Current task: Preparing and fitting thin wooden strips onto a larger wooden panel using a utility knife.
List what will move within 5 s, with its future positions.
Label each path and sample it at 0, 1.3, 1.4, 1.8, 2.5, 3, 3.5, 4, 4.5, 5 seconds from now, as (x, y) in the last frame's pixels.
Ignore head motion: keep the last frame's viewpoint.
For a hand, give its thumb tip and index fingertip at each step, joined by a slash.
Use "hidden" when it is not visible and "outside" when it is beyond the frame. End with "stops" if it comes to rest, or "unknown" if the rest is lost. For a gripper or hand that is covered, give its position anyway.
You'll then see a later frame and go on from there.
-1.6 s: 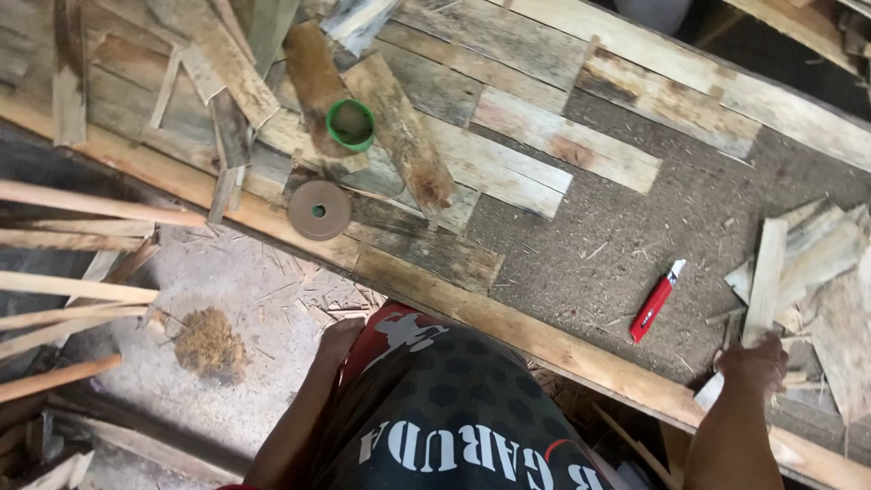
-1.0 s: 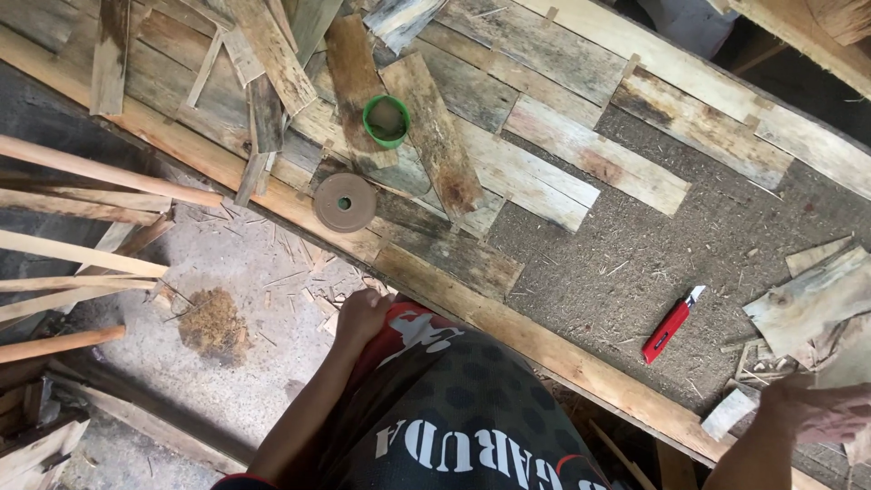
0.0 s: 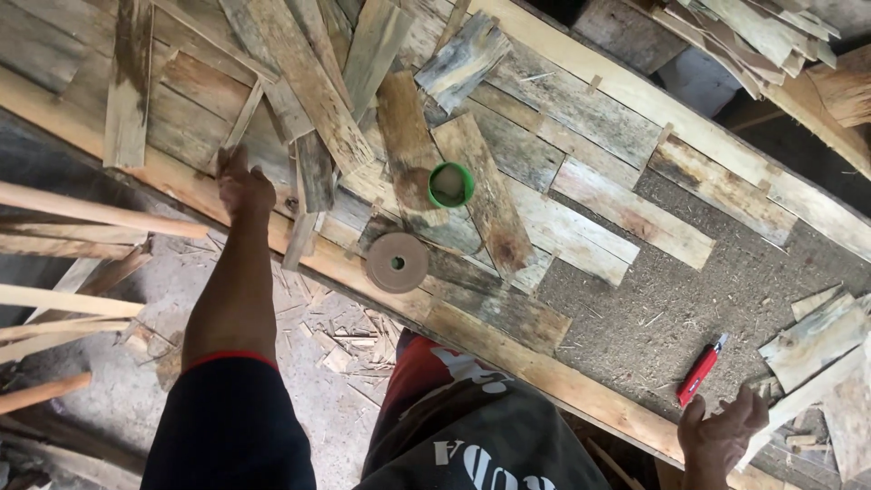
narrow thin wooden strip: (245, 114) (206, 81) (217, 95) (378, 153) (686, 285) (709, 364) (708, 362) (708, 339) (668, 307) (655, 292)
left hand: (255, 168)/(243, 147) (228, 157)/(233, 159) (253, 177)/(248, 167) (388, 252)/(391, 243) (573, 330)/(575, 326) (589, 291)/(587, 292) (599, 354)/(587, 356) (537, 349)/(526, 347) (581, 260)/(578, 263) (588, 251)/(576, 249)
right hand: (703, 400)/(755, 388) (637, 350)/(653, 333) (634, 349)/(649, 331) (608, 330)/(613, 316) (629, 302)/(622, 303) (655, 331)/(645, 331) (670, 326)/(653, 328) (661, 309)/(649, 314) (678, 307)/(666, 314) (722, 330)/(726, 332)

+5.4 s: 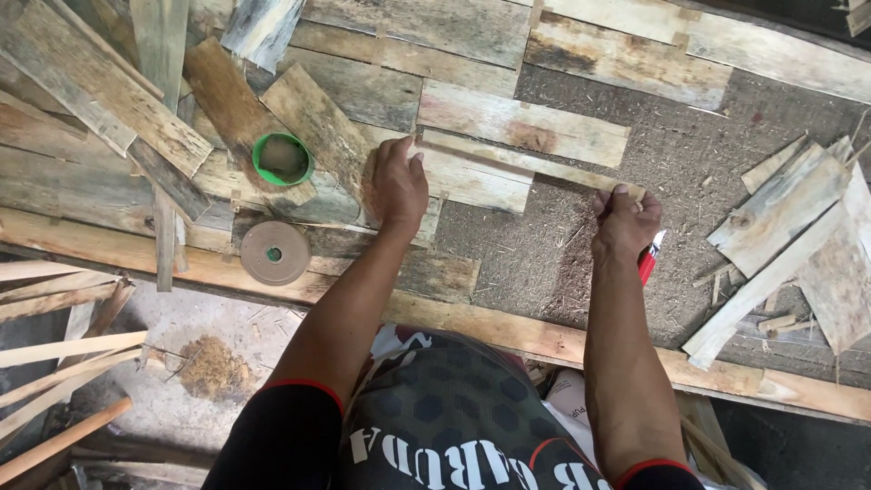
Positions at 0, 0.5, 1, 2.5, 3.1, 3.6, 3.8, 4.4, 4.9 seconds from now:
narrow thin wooden strip: (529, 163) (523, 154) (520, 155) (519, 153) stops
left hand: (421, 155)/(412, 139) (425, 166)/(412, 134) (415, 171)/(415, 129) (424, 166)/(416, 128) (422, 169)/(416, 127) (415, 171)/(427, 128) stops
right hand: (624, 187)/(637, 188) (610, 171)/(629, 175) (610, 174)/(618, 174) (602, 176)/(620, 175) (599, 178)/(619, 176) (596, 178)/(616, 178) stops

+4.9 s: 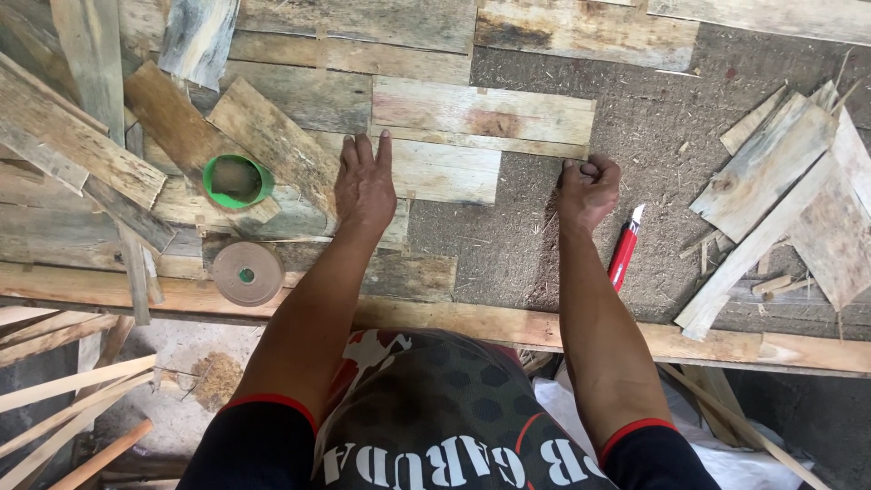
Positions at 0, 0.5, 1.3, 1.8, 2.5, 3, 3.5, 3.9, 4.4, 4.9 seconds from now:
narrow thin wooden strip: (479, 142) (480, 141) (476, 149) (489, 149) (507, 140) stops
red utility knife: (625, 249) (625, 249) (625, 249) (631, 251) (653, 248) (625, 195) (621, 178) (621, 181) (633, 209) (674, 180)
left hand: (376, 177)/(381, 129) (375, 181)/(383, 132) (370, 181)/(374, 138) (394, 173)/(373, 133) (597, 197)/(601, 143) stops
right hand: (570, 166)/(590, 160) (572, 162)/(588, 154) (572, 172)/(592, 162) (615, 257)/(635, 243) (629, 262)/(661, 251) (617, 210)/(635, 186) (615, 193)/(621, 168) (613, 204)/(615, 183) (627, 223)/(633, 195) (646, 211)/(667, 177)

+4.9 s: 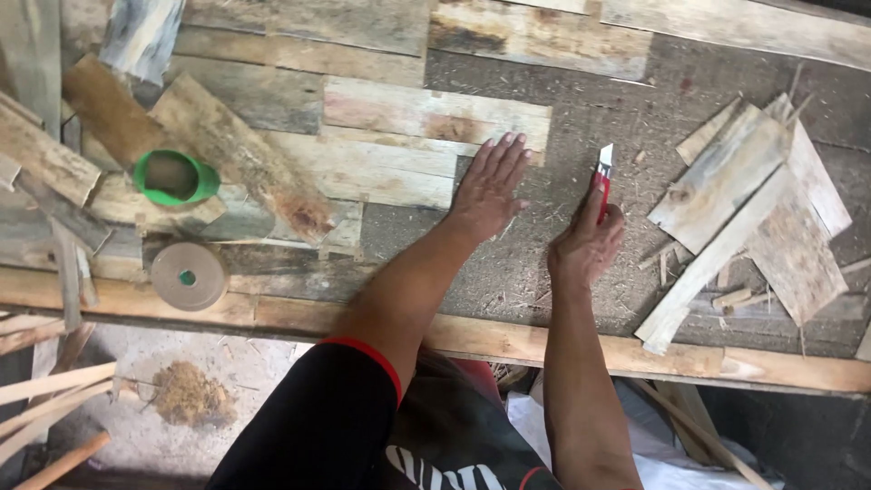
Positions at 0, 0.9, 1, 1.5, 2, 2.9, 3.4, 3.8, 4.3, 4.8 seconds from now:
narrow thin wooden strip: (433, 144) (433, 141) (433, 145) (434, 149) (436, 150) (439, 150) (441, 151) (444, 146) (445, 143) (429, 114)
red utility knife: (602, 189) (585, 208) stops
left hand: (527, 203)/(529, 150) (388, 170)/(341, 132) (389, 174)/(345, 137) (384, 182)/(347, 141) (384, 188)/(347, 143) (380, 189)/(350, 143) (382, 191)/(350, 144) (385, 190)/(356, 141) (386, 186)/(354, 138) (333, 233)/(309, 205)
right hand: (582, 220)/(599, 186) (487, 185)/(518, 143) (483, 185)/(516, 143) (484, 185)/(519, 147) (486, 187)/(521, 149) (488, 188)/(523, 150) (490, 187)/(526, 151) (491, 184)/(526, 146) (491, 181)/(531, 143) (511, 197)/(562, 165)

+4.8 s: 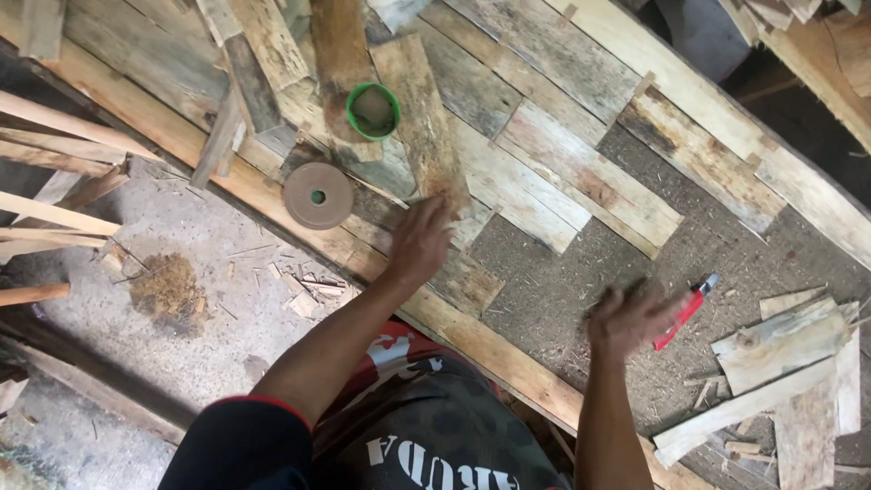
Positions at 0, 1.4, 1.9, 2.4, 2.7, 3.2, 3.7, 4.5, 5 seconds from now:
red utility knife: (683, 312) (371, 232) (356, 202) (358, 198) (351, 194) (396, 208) (367, 226) (356, 232) (356, 232)
brown paper tape roll: (317, 196) (274, 185) (290, 198) (284, 189) (286, 186) (290, 182) (272, 184) (268, 194) (268, 194)
left hand: (454, 234)/(449, 202) (333, 181)/(339, 165) (327, 185)/(338, 165) (331, 185)/(344, 164) (327, 180)/(340, 164) (335, 174)/(340, 162) (327, 162)/(333, 168) (322, 160)/(321, 138) (326, 148)/(324, 128)
right hand: (613, 282)/(661, 278) (398, 241)/(395, 234) (389, 219)/(386, 198) (393, 218)/(387, 194) (384, 216)/(385, 202) (406, 224)/(412, 224) (374, 197)/(380, 203) (334, 171)/(342, 160) (337, 157)/(336, 153)

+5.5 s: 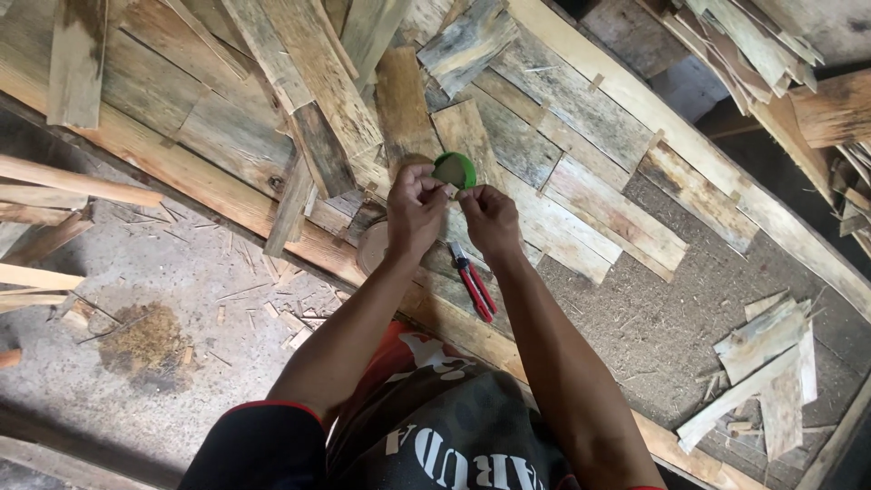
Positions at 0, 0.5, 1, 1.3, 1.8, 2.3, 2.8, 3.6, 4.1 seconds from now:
small piece of brown tape: hidden hidden hidden hidden hidden hidden (504, 216) (557, 197) (541, 204)
left hand: (448, 190)/(435, 169) (451, 181)/(432, 170) (448, 175)/(430, 171) (451, 177)/(448, 163) (444, 177)/(438, 152) (438, 180)/(435, 158) (503, 211)/(503, 205) (538, 245)/(537, 223) (533, 240)/(537, 221)
right hand: (462, 193)/(463, 203) (459, 183)/(468, 191) (470, 187)/(476, 192) (469, 187)/(472, 187) (460, 176)/(485, 165) (458, 177)/(472, 172) (510, 215)/(506, 215) (563, 199)/(568, 202) (548, 203)/(549, 202)

